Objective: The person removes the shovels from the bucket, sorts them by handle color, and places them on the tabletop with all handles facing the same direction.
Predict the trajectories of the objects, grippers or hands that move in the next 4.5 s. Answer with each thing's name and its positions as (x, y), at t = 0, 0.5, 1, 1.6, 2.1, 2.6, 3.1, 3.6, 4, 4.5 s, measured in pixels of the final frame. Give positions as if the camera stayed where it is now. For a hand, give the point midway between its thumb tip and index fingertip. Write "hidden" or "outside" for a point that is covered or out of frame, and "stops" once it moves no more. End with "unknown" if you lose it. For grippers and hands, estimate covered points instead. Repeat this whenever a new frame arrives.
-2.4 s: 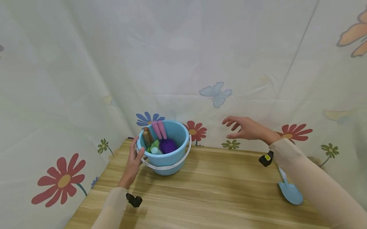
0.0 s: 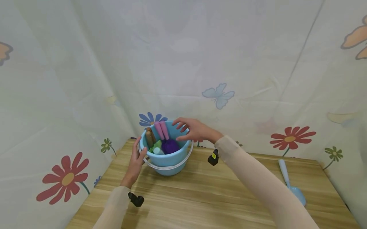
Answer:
light blue toy shovel with pale handle: (159, 152) (159, 152) (159, 152) (159, 152) (159, 152) (158, 152) (158, 152) (164, 148) (165, 148) (170, 144)
right hand: (171, 132) (162, 139) (156, 145) (153, 150) (154, 152) (154, 151) (155, 150) (159, 140) (161, 133) (165, 123)

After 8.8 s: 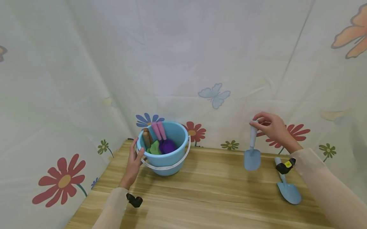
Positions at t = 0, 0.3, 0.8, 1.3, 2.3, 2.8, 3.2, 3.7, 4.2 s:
light blue toy shovel with pale handle: (252, 147) (254, 150) (258, 155) (264, 164) (266, 170) (266, 172) (266, 173) (267, 175) (267, 177)
right hand: (246, 123) (248, 126) (252, 131) (256, 139) (258, 143) (257, 145) (257, 148) (257, 152) (255, 155)

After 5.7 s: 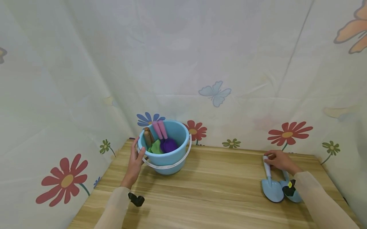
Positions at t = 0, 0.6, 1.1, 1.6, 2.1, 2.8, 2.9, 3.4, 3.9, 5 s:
right hand: (259, 157) (259, 157) (261, 155) (260, 153) (256, 150) (241, 145) (239, 144) (229, 138) (220, 132) (202, 125)

